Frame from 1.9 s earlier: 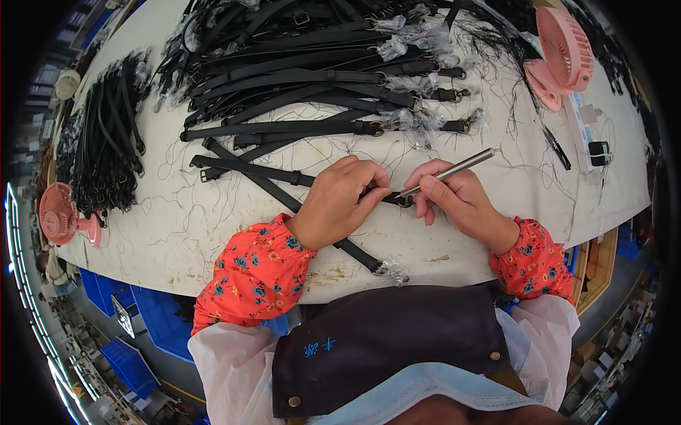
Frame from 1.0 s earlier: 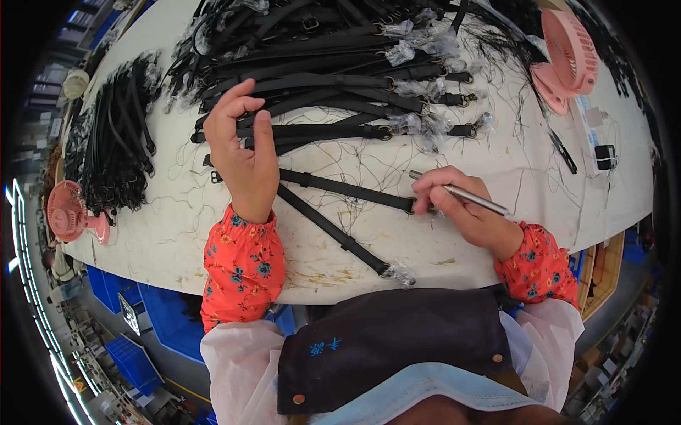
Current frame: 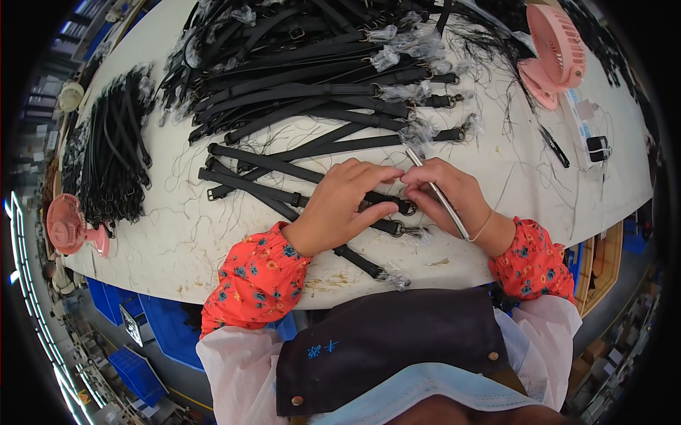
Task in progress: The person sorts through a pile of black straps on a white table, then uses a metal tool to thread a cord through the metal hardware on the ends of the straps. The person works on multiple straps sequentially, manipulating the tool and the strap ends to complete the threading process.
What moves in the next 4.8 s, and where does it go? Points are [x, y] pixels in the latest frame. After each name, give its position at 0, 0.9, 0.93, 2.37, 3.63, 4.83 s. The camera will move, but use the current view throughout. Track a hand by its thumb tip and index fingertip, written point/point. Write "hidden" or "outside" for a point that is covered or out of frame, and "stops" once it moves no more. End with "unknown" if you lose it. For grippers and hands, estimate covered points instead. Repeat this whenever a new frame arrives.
silver metal pen-shaped tool: [437, 192] [443, 186] [447, 185] hidden [455, 175] [470, 165]
left hand: [390, 199]/[396, 176] [368, 207]/[371, 185] [374, 212]/[377, 189] [387, 191]/[384, 186] [384, 203]/[380, 199] [384, 201]/[386, 186]
right hand: [413, 196]/[407, 178] [423, 187]/[417, 169] [426, 185]/[420, 167] unknown

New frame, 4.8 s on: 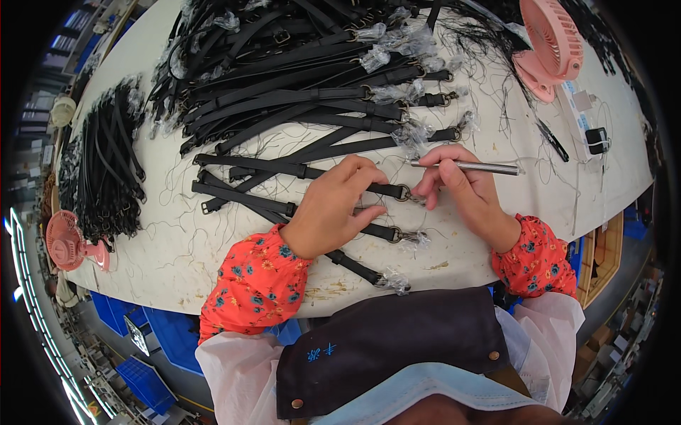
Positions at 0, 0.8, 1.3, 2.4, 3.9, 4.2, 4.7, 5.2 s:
silver metal pen-shaped tool: [466, 166] [452, 173] hidden [454, 170] hidden [446, 178] [453, 183] [402, 186]
black strap with metal clasp: [302, 171] [302, 171] [303, 172] [302, 172] [302, 171] [303, 171] [295, 172] [287, 172]
left hand: [380, 205]/[381, 190] [376, 204]/[376, 199] [376, 205]/[376, 200] [371, 197]/[376, 191] [375, 193]/[377, 187] [376, 189]/[376, 184] [328, 145]/[330, 148] [327, 136]/[331, 142]
right hand: [446, 163]/[422, 164] [426, 175]/[408, 184] unknown

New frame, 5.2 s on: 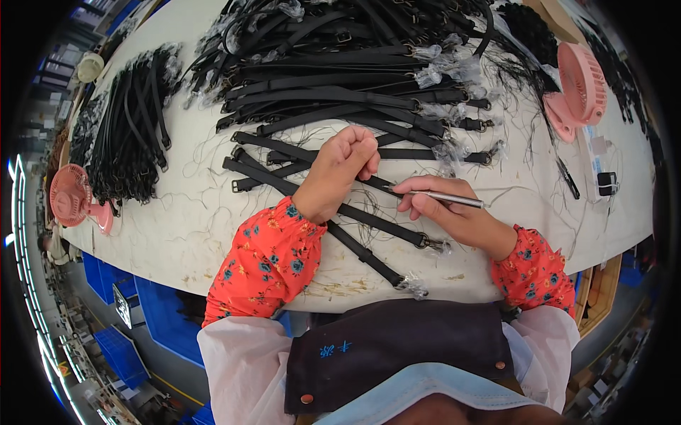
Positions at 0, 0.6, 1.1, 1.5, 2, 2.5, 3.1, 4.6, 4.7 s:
silver metal pen-shaped tool: [437, 197] [434, 206] [420, 200] [419, 198] [433, 212] [441, 214] [447, 210] [487, 184] [472, 196]
black strap with metal clasp: [332, 165] [333, 165] [331, 166] [331, 166] [334, 167] [338, 164] [339, 166] [321, 191] [321, 191]
black strap with metal clasp: [383, 154] [383, 154] [383, 154] [383, 154] [383, 154] [383, 154] [383, 154] [371, 160] [358, 166]
left hand: [375, 139]/[376, 145] [343, 116]/[346, 124] [344, 119]/[350, 125] [343, 118]/[349, 123] [351, 184]/[358, 165] [358, 180]/[359, 167] [363, 172]/[361, 165] [376, 216]/[385, 197] [392, 210]/[407, 185]
right hand: [416, 201]/[398, 190] [410, 209]/[394, 195] [399, 205]/[383, 191] [399, 204]/[384, 189] [426, 211]/[411, 198] [438, 217]/[422, 197] [441, 214]/[427, 193] [477, 183]/[475, 176] [462, 197]/[461, 190]

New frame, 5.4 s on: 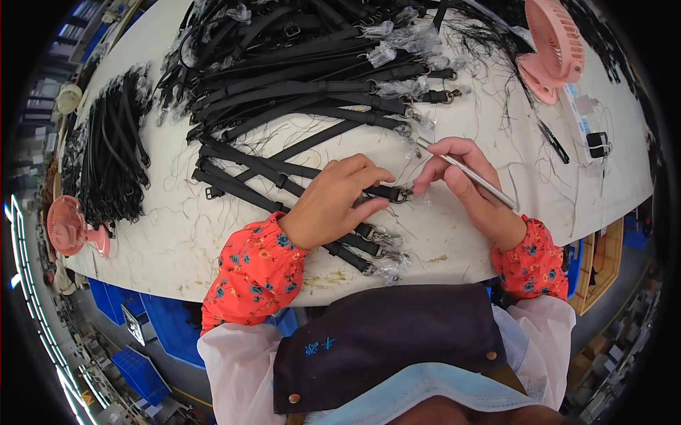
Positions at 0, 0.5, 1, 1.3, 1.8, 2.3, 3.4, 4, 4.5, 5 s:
silver metal pen-shaped tool: [466, 173] [450, 179] [447, 179] [446, 181] [457, 173] [452, 176] [445, 178] [439, 184] [444, 169] [426, 184]
left hand: [379, 203]/[388, 183] [374, 195]/[375, 189] [374, 197]/[376, 193] [374, 201]/[375, 196] [370, 197]/[379, 185] [376, 189]/[378, 182] [376, 186]/[377, 180] [355, 167]/[358, 153] [371, 191]/[373, 181] [364, 180]/[362, 174]
right hand: [446, 175]/[425, 156] [424, 183]/[410, 186] [422, 185]/[407, 186] [421, 185]/[407, 186] [434, 177]/[415, 174] [428, 179]/[412, 183] [422, 183]/[406, 185] [416, 187]/[399, 184] [425, 172]/[403, 172] [405, 190]/[389, 188]

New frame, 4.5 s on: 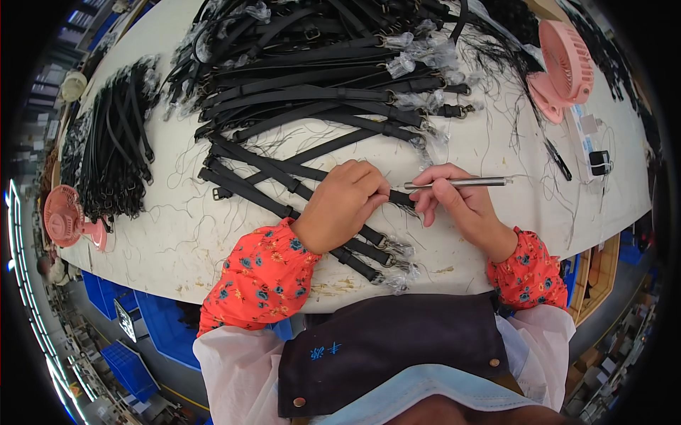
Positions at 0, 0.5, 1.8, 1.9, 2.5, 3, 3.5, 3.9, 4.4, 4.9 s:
silver metal pen-shaped tool: [455, 183] [437, 197] [429, 208] [429, 208] [444, 200] [449, 188] [462, 173] [449, 188] stops
black strap with metal clasp: [315, 174] [314, 175] [315, 174] [315, 175] [317, 188] [316, 173] stops
left hand: [382, 201]/[384, 191] [375, 190]/[374, 184] [367, 196]/[366, 186] [358, 184]/[360, 177] [373, 200]/[379, 182] [386, 213]/[399, 195] [387, 199]/[388, 194] [386, 194]/[382, 190] stops
right hand: [437, 186]/[415, 184] [417, 201]/[401, 199] [415, 209]/[405, 193] [416, 209]/[405, 192] [421, 197]/[418, 183] [431, 186]/[422, 163] [450, 175]/[424, 181] [430, 190]/[413, 198] unknown

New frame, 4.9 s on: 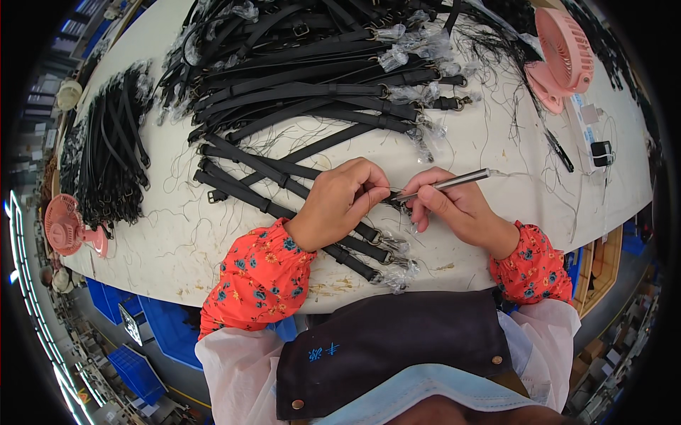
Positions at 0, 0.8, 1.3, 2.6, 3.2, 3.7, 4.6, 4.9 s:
silver metal pen-shaped tool: [443, 184] [447, 184] [445, 185] [437, 164] [455, 170] [448, 179] [487, 145] [463, 164]
black strap with metal clasp: [308, 173] [306, 174] [306, 173] [308, 198] stops
black strap with metal clasp: [292, 90] [292, 90] [292, 90] [289, 93] [309, 160] [314, 153] stops
left hand: [384, 192]/[379, 187] [376, 204]/[374, 199] [376, 193]/[373, 189] [342, 129]/[353, 104] [373, 168]/[376, 163] [393, 202]/[404, 183] [398, 199]/[407, 192] [392, 184]/[394, 180]
right hand: [423, 190]/[407, 195] [427, 188]/[408, 193] [425, 190]/[406, 191] [428, 167]/[421, 154] [431, 176]/[431, 160] [427, 188]/[424, 160] [482, 141]/[448, 146] [454, 157]/[430, 178]

